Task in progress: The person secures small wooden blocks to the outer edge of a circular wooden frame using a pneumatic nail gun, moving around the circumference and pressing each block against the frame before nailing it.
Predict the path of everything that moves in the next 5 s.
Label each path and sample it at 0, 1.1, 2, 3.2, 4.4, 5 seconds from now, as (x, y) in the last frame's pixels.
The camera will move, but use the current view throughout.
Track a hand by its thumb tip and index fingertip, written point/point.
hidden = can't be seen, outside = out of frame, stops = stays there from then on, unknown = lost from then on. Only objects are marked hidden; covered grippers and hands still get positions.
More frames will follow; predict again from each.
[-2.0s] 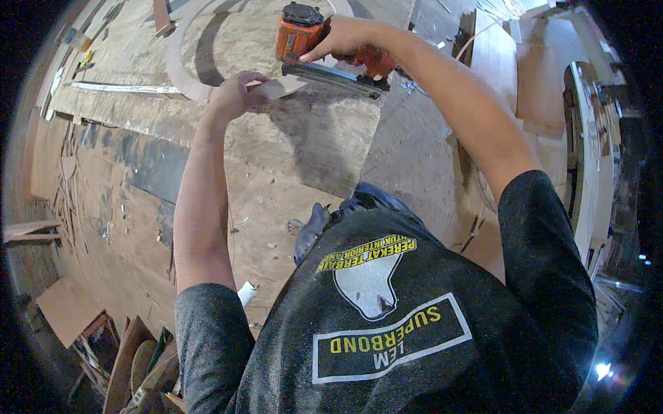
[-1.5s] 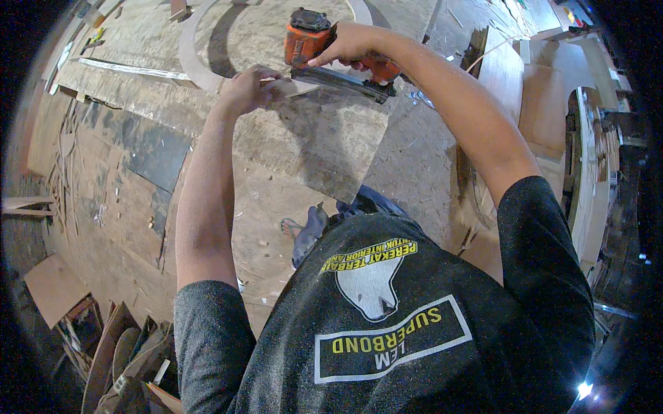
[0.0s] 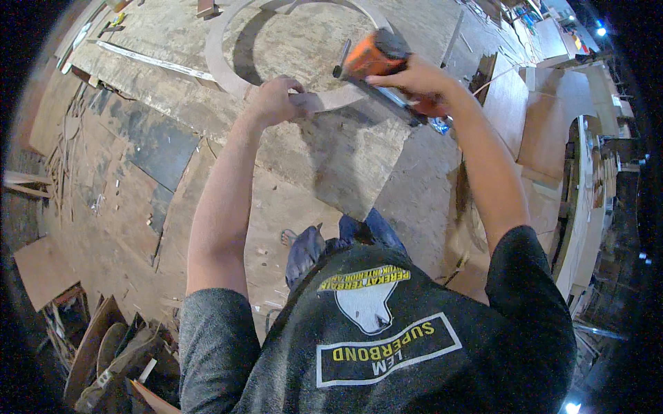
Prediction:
orange pneumatic nail gun: (385, 72) (399, 9) (386, 12) (386, 12) (402, 22) (427, 21)
circular wooden frame: (334, 98) (335, 113) (312, 115) (315, 112) (320, 125) (321, 110)
long green and white flexible strip: (202, 77) (230, 81) (229, 92) (230, 90) (222, 91) (188, 73)
left hand: (305, 115)/(300, 95) (285, 133)/(286, 104) (267, 136)/(283, 103) (272, 133)/(284, 103) (269, 137)/(276, 114) (270, 131)/(278, 107)
right hand: (368, 82)/(383, 81) (383, 18)/(390, 12) (308, 129)/(311, 105) (319, 126)/(313, 101) (407, 34)/(418, 32) (415, 23)/(428, 21)

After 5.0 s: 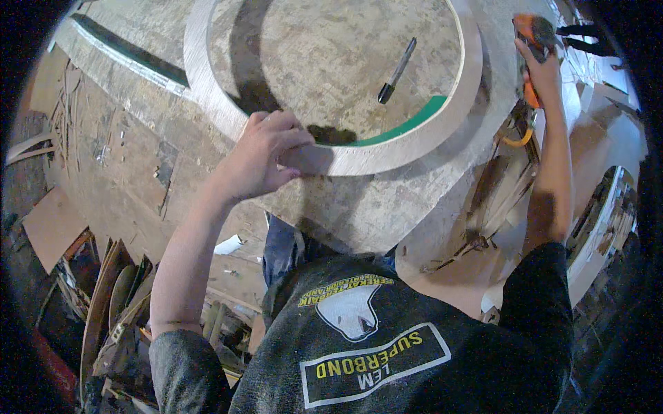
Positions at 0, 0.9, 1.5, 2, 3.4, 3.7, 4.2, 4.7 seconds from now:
orange pneumatic nail gun: (535, 50) (448, 181) (407, 167) (399, 184) (398, 169) (400, 167) (543, 89) (491, 10)
circular wooden frame: (368, 158) (358, 118) (345, 123) (345, 126) (345, 128) (349, 131) (362, 150) (365, 156)
long green and white flexible strip: (178, 83) (188, 84) (195, 84) (195, 86) (196, 79) (200, 83) (180, 89) (172, 80)
left hand: (297, 173)/(310, 141) (309, 133)/(322, 95) (311, 138)/(323, 98) (308, 139)/(322, 102) (310, 139)/(326, 102) (312, 142)/(326, 107) (300, 156)/(309, 134) (291, 179)/(303, 144)
right hand: (520, 45)/(536, 48) (407, 177)/(429, 153) (373, 163)/(402, 147) (367, 173)/(396, 154) (377, 159)/(398, 136) (374, 158)/(396, 135) (516, 84)/(519, 79) (473, 22)/(496, 10)

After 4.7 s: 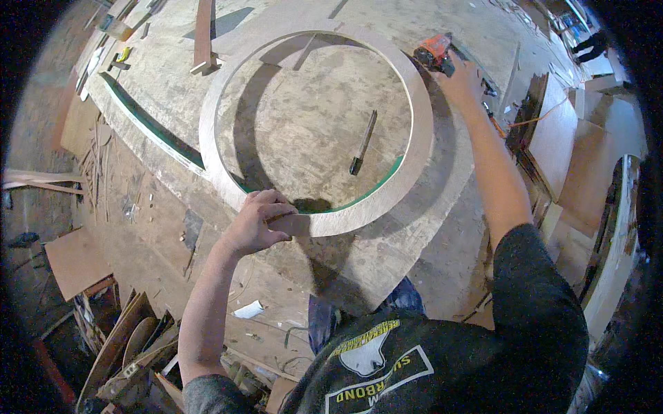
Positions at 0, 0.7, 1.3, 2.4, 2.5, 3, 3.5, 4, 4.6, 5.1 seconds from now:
orange pneumatic nail gun: (445, 58) (463, 80) (463, 80) (463, 80) (463, 80) (463, 80) (452, 58) (519, 126) (510, 283) (463, 256)
circular wooden frame: (347, 219) (348, 204) (387, 224) (399, 233) (400, 231) (404, 229) (400, 230) (396, 225) (389, 206) (379, 208)
long green and white flexible strip: (195, 160) (205, 165) (221, 200) (296, 230) (297, 231) (297, 228) (232, 209) (236, 218) (243, 227) (247, 236)
left hand: (287, 240)/(295, 212) (299, 226)/(309, 201) (349, 256)/(352, 228) (361, 265)/(362, 235) (362, 264)/(362, 234) (360, 262)/(360, 237) (361, 261)/(360, 233) (354, 255)/(354, 229) (353, 234)/(352, 205) (348, 234)/(343, 206)
right hand: (438, 74)/(456, 54) (395, 153)/(436, 139) (420, 154)/(449, 123) (432, 155)/(454, 124) (432, 156)/(454, 125) (430, 155)/(458, 127) (452, 69)/(465, 57) (504, 114)/(511, 112) (500, 248)/(510, 257) (440, 245)/(452, 229)

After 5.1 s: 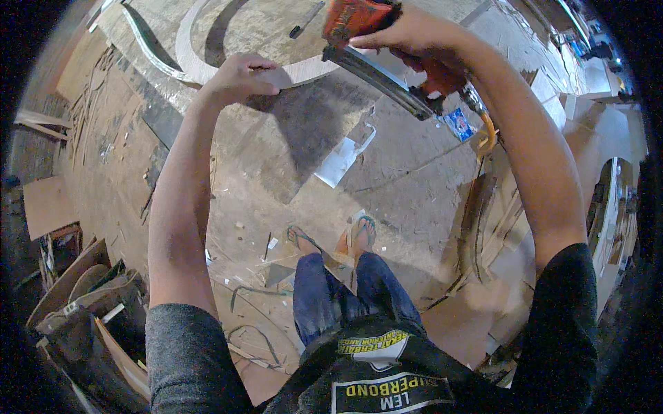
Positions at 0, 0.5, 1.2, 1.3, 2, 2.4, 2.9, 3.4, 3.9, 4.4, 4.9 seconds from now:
orange pneumatic nail gun: (383, 50) (336, 48) (327, 54) (329, 53) (333, 55) (322, 49) (329, 22) outside outside (270, 14) (259, 23)
circular wooden frame: (309, 69) (302, 72) (304, 73) (306, 72) (310, 70) (306, 70) (318, 71) (317, 81) (318, 83) (296, 88) (301, 89)
long green and white flexible strip: (176, 72) (182, 75) (181, 77) (182, 77) (188, 73) (183, 79) (189, 75) (176, 68) (177, 65) (182, 76) (188, 79)
left hand: (273, 89)/(274, 68) (277, 88)/(280, 64) (277, 86)/(281, 63) (278, 86)/(283, 64) (278, 86)/(280, 62) (275, 89)/(276, 66) (277, 89)/(284, 70) (271, 110)/(275, 84) (273, 110)/(278, 83) (280, 102)/(285, 80) (287, 101)/(286, 85)
right hand: (355, 45)/(373, 46) (310, 49)/(331, 40) (310, 51)/(335, 39) (309, 51)/(334, 38) (315, 45)/(337, 36) (315, 46)/(337, 37) (342, 53)/(354, 36) (408, 48)/(415, 38) (410, 52)/(408, 34) (321, 75)/(335, 64) (324, 73)/(329, 55)

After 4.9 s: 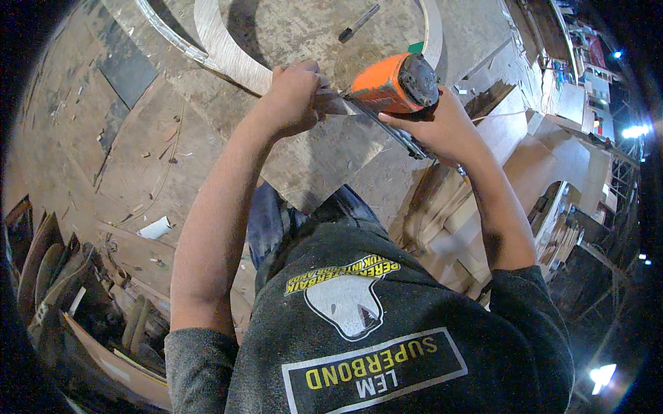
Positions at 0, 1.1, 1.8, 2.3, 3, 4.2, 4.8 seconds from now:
orange pneumatic nail gun: (394, 95) (391, 91) (461, 78) (453, 24) stops
circular wooden frame: (337, 105) (337, 107) (373, 102) (355, 109) (350, 99) (347, 89) (342, 85)
long green and white flexible strip: (199, 55) (203, 58) (193, 42) (199, 24) (186, 33) (195, 38) (204, 18)
left hand: (320, 113)/(321, 94) (316, 113)/(322, 97) (313, 118)/(338, 52) (318, 127)/(324, 74) (312, 121)/(325, 75) (311, 110)/(313, 68) (310, 94)/(293, 65)
right hand: (386, 122)/(390, 97) (385, 120)/(386, 91) (450, 83)/(448, 74) (444, 24)/(459, 18) (367, 256)/(364, 257) (378, 235)/(374, 235) (384, 197)/(380, 198)

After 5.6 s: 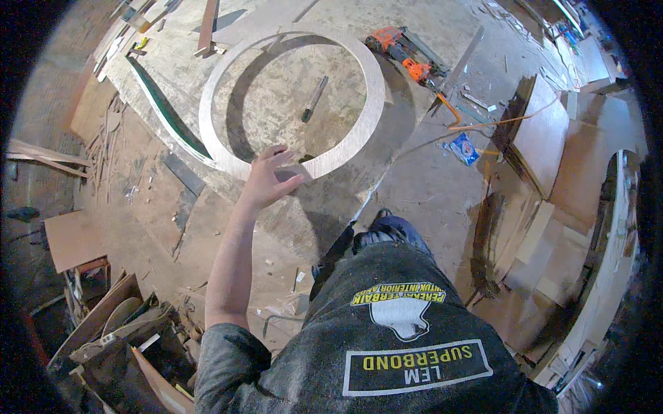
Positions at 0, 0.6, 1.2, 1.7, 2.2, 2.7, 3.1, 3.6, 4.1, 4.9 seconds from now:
circular wooden frame: (329, 161) (340, 159) (341, 159) (332, 170) (337, 177) (329, 180) (328, 187) (297, 183) (304, 185) (327, 182)
long green and white flexible strip: (202, 153) (205, 158) (203, 149) (203, 155) (255, 181) (248, 177) (254, 183) (250, 173) (236, 167) (232, 166)
left hand: (299, 179)/(289, 153) (298, 177)/(292, 153) (275, 172)/(279, 148) (219, 159)/(194, 173) (237, 165)/(210, 172) (236, 171)/(220, 168) (236, 167)/(216, 166) (235, 163)/(208, 165) (286, 205)/(282, 178) (282, 209)/(282, 182)
right hand: (431, 261)/(429, 262) (464, 267)/(462, 269) (369, 95)/(393, 69) (367, 93)/(383, 80) (366, 93)/(376, 78) (361, 92)/(372, 77) (338, 127)/(342, 98) (309, 198)/(307, 173) (307, 197)/(303, 172) (392, 64)/(400, 57)

